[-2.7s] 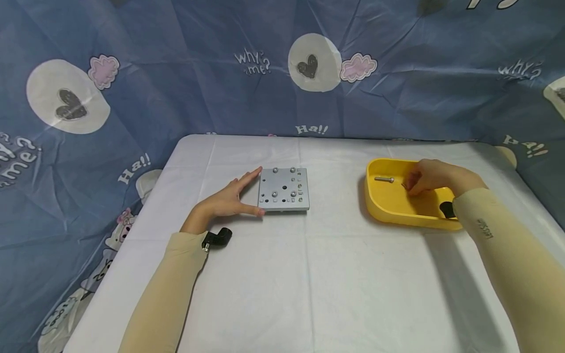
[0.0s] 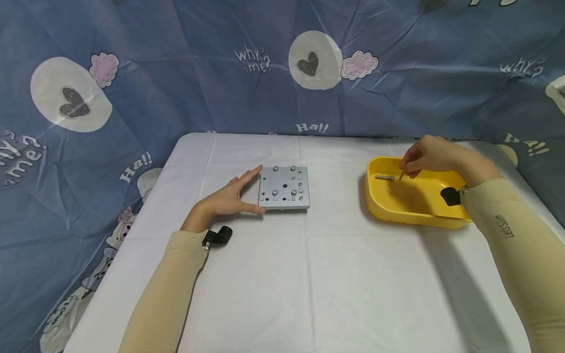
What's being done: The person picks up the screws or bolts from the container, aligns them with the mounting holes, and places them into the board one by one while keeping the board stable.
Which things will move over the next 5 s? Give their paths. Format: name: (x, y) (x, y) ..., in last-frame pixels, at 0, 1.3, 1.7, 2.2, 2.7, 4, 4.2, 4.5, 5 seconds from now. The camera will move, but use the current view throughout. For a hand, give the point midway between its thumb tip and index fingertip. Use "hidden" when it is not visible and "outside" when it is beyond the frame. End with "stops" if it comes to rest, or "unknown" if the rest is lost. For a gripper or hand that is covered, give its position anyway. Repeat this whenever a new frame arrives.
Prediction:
small thin silver screw: (402, 175) (363, 173) (341, 174) (321, 175) (308, 177) (284, 196) stops
right hand: (397, 170) (357, 170) (334, 170) (315, 171) (302, 172) (277, 191) stops

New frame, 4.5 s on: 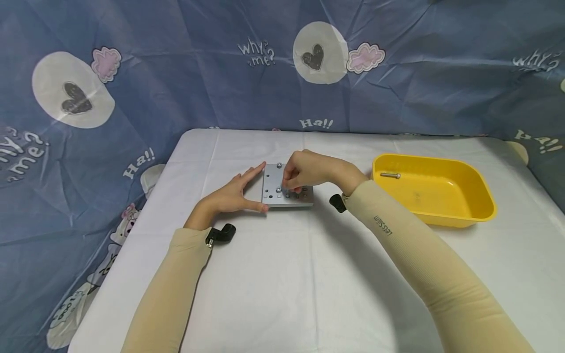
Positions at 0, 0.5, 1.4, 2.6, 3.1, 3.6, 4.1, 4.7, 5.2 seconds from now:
right hand: (281, 189) (282, 189) (304, 173) (375, 163) (387, 170) (389, 176) (391, 179) (395, 182) (400, 184)

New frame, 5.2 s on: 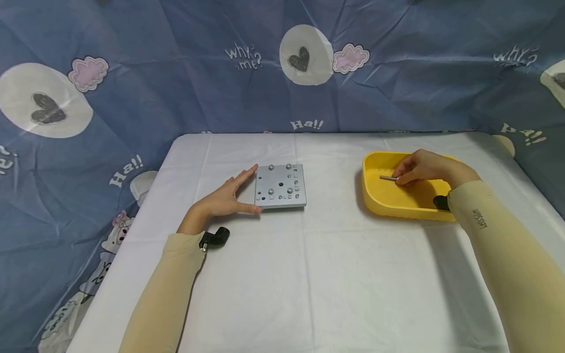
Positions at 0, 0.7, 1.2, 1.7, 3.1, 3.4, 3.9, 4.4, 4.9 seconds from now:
large silver bolt: (389, 178) (391, 178) (393, 177) (394, 168) (375, 148) (366, 147) (347, 147) (322, 152) (300, 164)
right hand: (390, 181) (393, 182) (394, 181) (396, 172) (372, 144) (362, 142) (341, 141) (317, 145) (295, 157)

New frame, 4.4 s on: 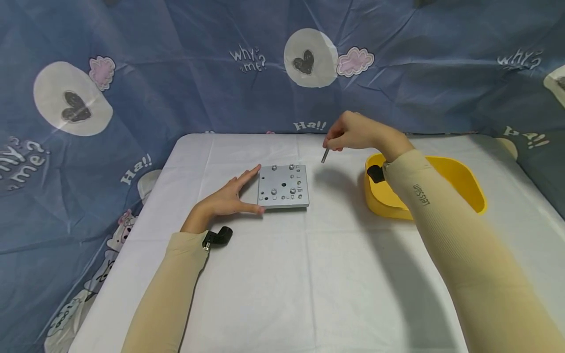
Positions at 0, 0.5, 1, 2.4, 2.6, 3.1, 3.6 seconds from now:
large silver bolt: (326, 154) (303, 166) (289, 175) (285, 179) stops
right hand: (320, 147) (299, 158) (285, 170) (276, 173) stops

